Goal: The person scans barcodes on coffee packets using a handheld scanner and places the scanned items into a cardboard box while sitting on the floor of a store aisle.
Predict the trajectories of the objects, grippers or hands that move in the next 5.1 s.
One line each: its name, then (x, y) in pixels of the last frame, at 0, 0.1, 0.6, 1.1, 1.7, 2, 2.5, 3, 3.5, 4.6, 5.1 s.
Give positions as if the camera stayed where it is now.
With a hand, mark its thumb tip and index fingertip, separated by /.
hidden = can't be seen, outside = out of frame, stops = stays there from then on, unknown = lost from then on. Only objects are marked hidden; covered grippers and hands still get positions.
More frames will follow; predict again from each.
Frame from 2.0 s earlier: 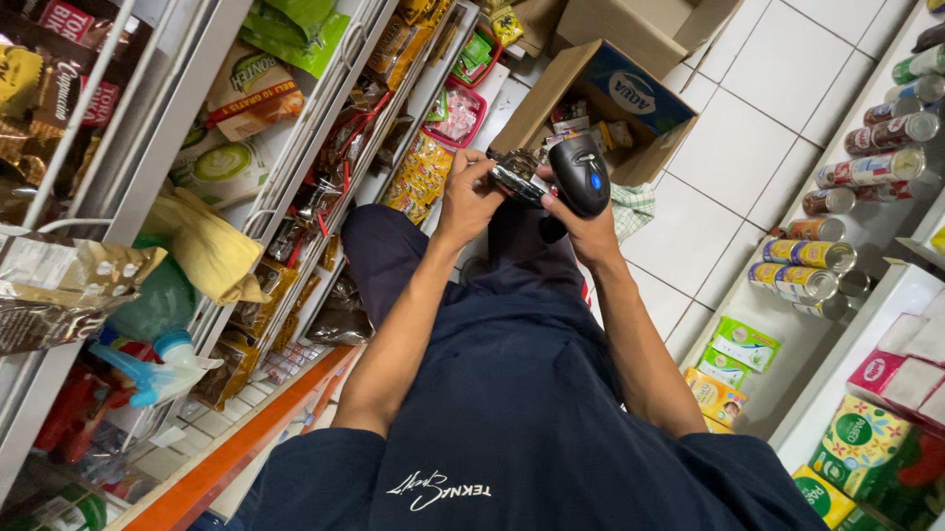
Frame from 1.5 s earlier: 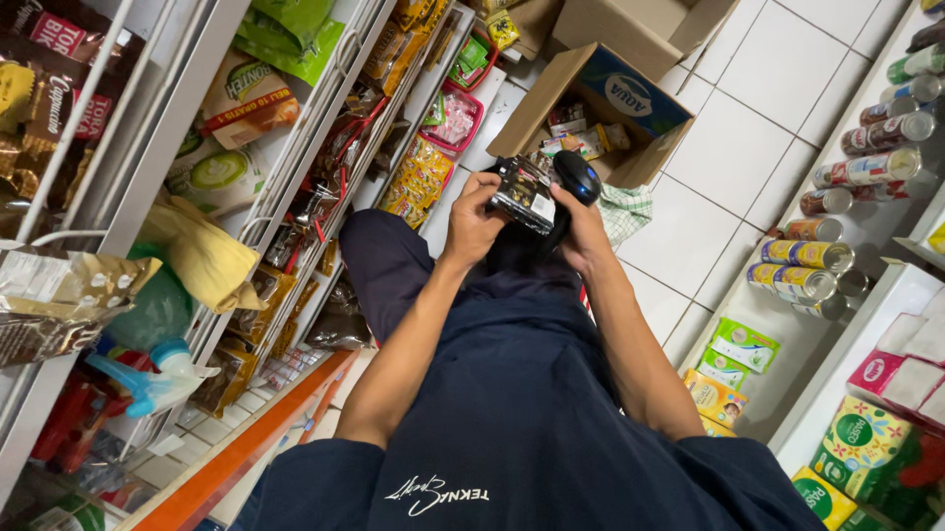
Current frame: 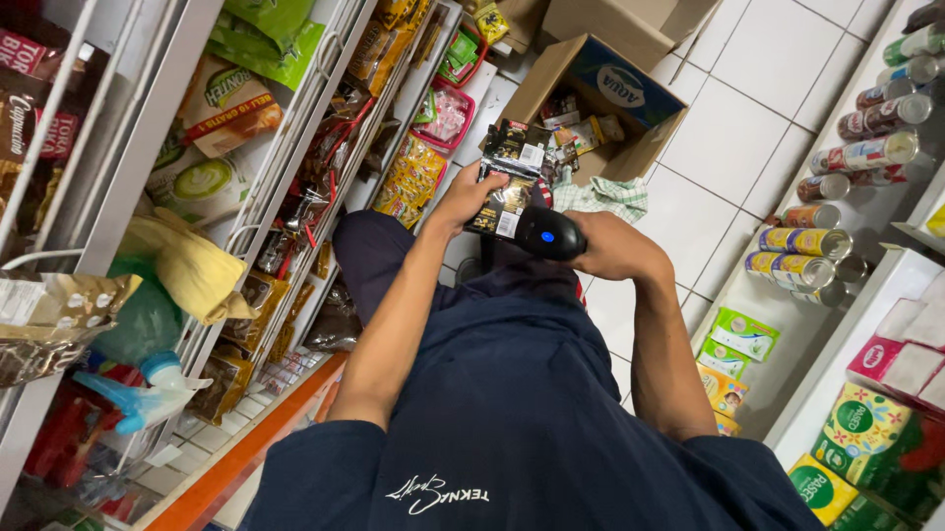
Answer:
black handheld barcode scanner: (551, 235) (548, 237) (572, 213) (569, 206) (584, 165) (592, 169) (597, 166) (609, 173) (591, 172) (576, 166) (623, 153)
black Torabika coffee sachet strip: (506, 178) (508, 177) (516, 191) (510, 188) (517, 206) (519, 203) (524, 191) (534, 176) (536, 197) (522, 193) (506, 159)
left hand: (506, 178)/(512, 169) (506, 179)/(511, 169) (504, 212)/(513, 189) (499, 212)/(505, 194) (514, 198)/(516, 173) (518, 183)/(515, 171) (524, 187)/(507, 162) (518, 192)/(521, 158) (517, 223)/(508, 209) (532, 209)/(526, 186) (514, 176)/(508, 162)
right hand: (554, 260)/(556, 235) (555, 265)/(555, 235) (572, 241)/(576, 218) (564, 239)/(573, 215) (541, 194)/(557, 174) (546, 189)/(563, 173) (553, 188)/(564, 168) (588, 178)/(577, 167) (557, 188)/(554, 176) (544, 189)/(559, 170) (584, 168)/(602, 160)

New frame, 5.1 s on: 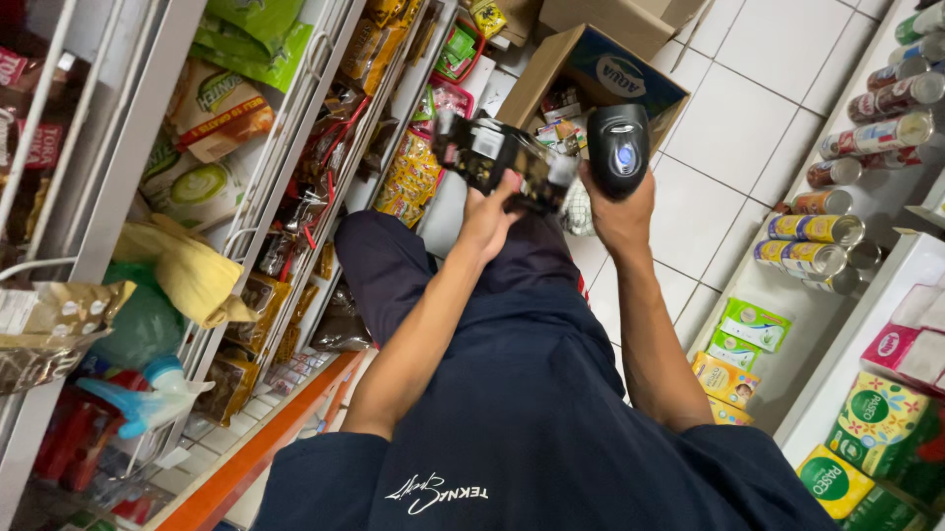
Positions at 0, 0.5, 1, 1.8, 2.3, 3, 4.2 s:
black handheld barcode scanner: (617, 149) (577, 187) (565, 194) (555, 220) (589, 175) (570, 176) (567, 166)
black Torabika coffee sachet strip: (502, 159) (506, 132) (494, 129) (503, 158) (516, 186) (488, 159) (510, 185)
left hand: (510, 176)/(504, 163) (507, 149)/(501, 131) (523, 156)/(508, 136) (501, 208)/(491, 163) (515, 234)/(492, 175) (494, 191)/(480, 176) (504, 197)/(485, 153)
right hand: (578, 165)/(597, 157) (549, 206)/(554, 213) (540, 219)/(553, 206) (578, 238)/(570, 216) (538, 204)/(553, 174) (560, 179)/(546, 181) (529, 204)/(545, 167)

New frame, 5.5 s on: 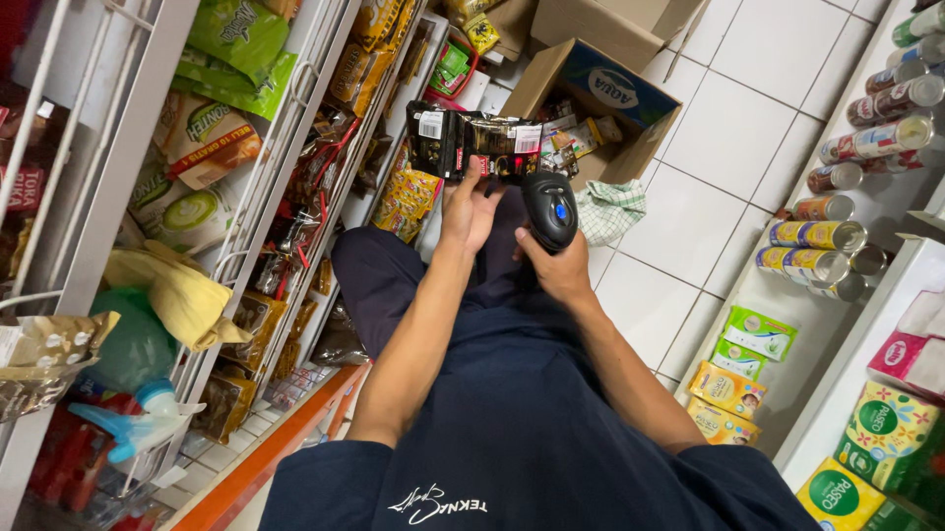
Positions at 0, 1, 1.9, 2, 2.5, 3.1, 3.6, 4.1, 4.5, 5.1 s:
black handheld barcode scanner: (549, 209) (616, 223) (567, 195) (563, 195) (552, 191) (496, 189) stops
black Torabika coffee sachet strip: (474, 145) (525, 193) (534, 179) (534, 176) (534, 173) (530, 170) (515, 153) (405, 167) (250, 231) outside
left hand: (473, 163)/(479, 153) (521, 200)/(520, 189) (545, 181)/(534, 176) (544, 176)/(534, 172) (548, 179)/(534, 173) (541, 176)/(532, 168) (526, 193)/(508, 155) (437, 213)/(390, 162) (319, 283)/(211, 233) outside
right hand: (519, 232)/(523, 231) (602, 224)/(603, 222) (569, 216)/(586, 211) (567, 213)/(583, 213) (559, 180)/(569, 181) (574, 170)/(569, 172) (550, 164)/(556, 121) (462, 181)/(446, 135) (367, 304)/(315, 185) outside

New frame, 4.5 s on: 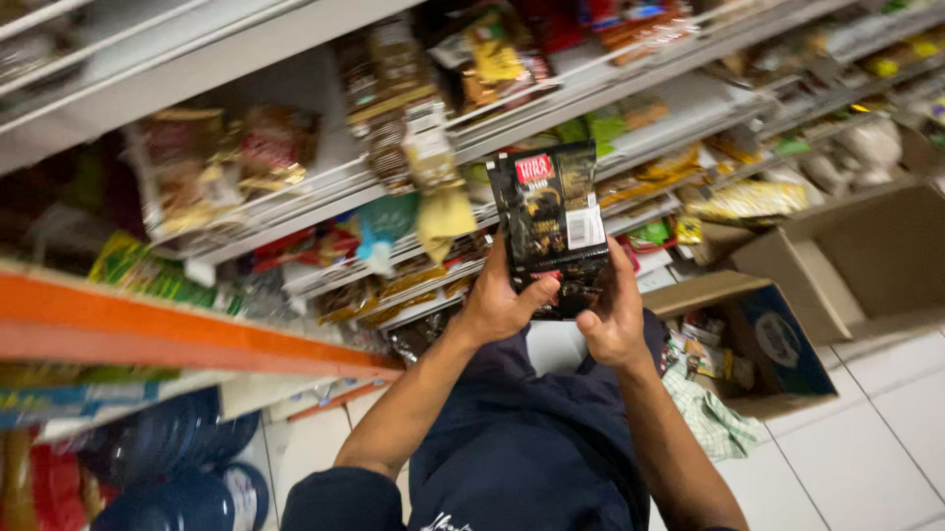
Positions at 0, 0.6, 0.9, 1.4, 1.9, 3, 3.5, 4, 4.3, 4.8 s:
black Torabika coffee sachet strip: (552, 226) (264, 72) outside outside outside hidden hidden hidden hidden hidden
brown TOP coffee sachet strip: (689, 372) (689, 372) (689, 372) (689, 372) (689, 372) (689, 372) (689, 372) (639, 365) (632, 367) (627, 367)
left hand: (557, 283)/(529, 211) (267, 104)/(239, 57) outside (239, 27)/outside outside (608, 298)/(619, 279) (610, 339)/(618, 320) (601, 338)/(615, 320) stops
right hand: (581, 317)/(602, 231) (323, 181)/(352, 67) (264, 57)/outside outside outside (623, 313)/(634, 304) (618, 352)/(632, 352) (605, 361)/(622, 365) (604, 359)/(614, 363) (621, 371)/(614, 370)

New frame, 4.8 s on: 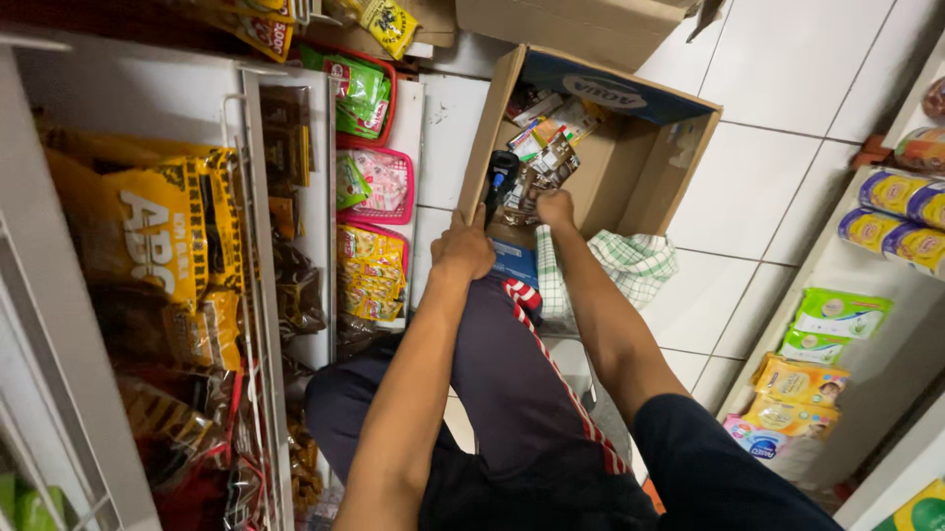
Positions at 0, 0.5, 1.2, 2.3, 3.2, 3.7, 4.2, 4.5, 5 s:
black handheld barcode scanner: (501, 176) (501, 176) hidden (504, 184) (519, 270) (438, 499) (451, 527) outside (541, 505)
brown TOP coffee sachet strip: (537, 183) (537, 183) (544, 169) (560, 176) (545, 243) (467, 360) (444, 496) (447, 486) (477, 469)
left hand: (488, 241)/(479, 203) (515, 242)/(497, 193) (488, 229)/(494, 192) (482, 240)/(496, 191) (481, 314)/(471, 276) (486, 435)/(453, 410) outside/(416, 492) outside/(428, 502) (463, 528)/(445, 499)
right hand: (537, 191)/(531, 196) (549, 193)/(539, 202) (535, 205)/(530, 208) (487, 202)/(499, 213) (570, 306)/(544, 293) (540, 526)/(494, 487) outside/(482, 509) outside (511, 528)/(515, 502)

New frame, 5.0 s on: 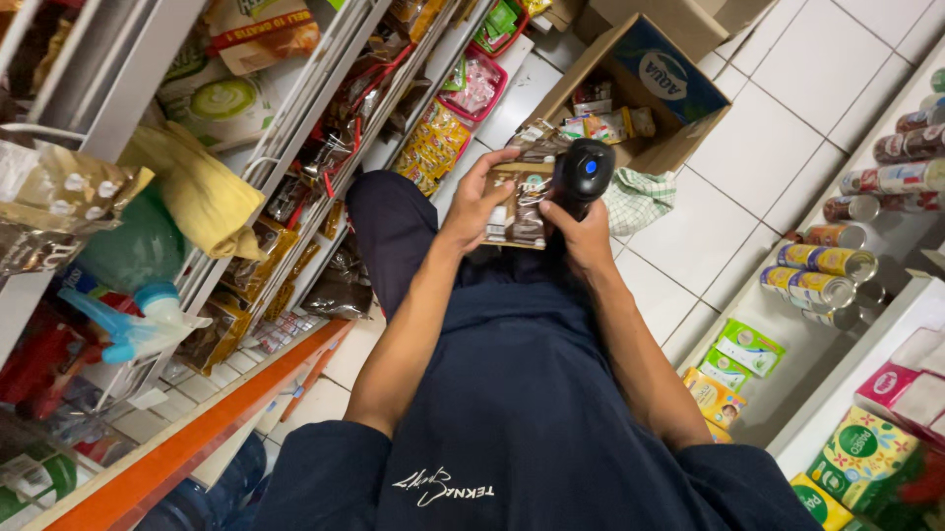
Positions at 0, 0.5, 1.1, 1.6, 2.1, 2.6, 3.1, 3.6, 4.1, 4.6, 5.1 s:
black handheld barcode scanner: (583, 174) (632, 175) (632, 200) (600, 213) (653, 175) (614, 164) (626, 169) (553, 213) (559, 214) stops
brown TOP coffee sachet strip: (520, 195) (562, 201) (575, 150) (589, 135) (557, 194) (541, 211) (547, 197) (549, 132) (555, 135) (560, 144) (561, 145)
left hand: (515, 186)/(518, 153) (562, 193)/(572, 160) (574, 180)/(580, 126) (592, 171)/(603, 111) (553, 188)/(561, 162) (514, 200)/(536, 197) (540, 178)/(559, 174) (527, 140)/(548, 131) (532, 148)/(553, 139) (532, 148)/(556, 142) (528, 133)/(557, 141)
right hand: (543, 207)/(551, 199) (585, 203)/(598, 186) (591, 224)/(598, 212) (572, 242)/(582, 246) (615, 187)/(618, 185) (574, 202)/(584, 180) (586, 208)/(589, 176) (525, 242)/(535, 242) (530, 247)/(537, 245) (529, 251)/(537, 249) (528, 251)/(534, 254)

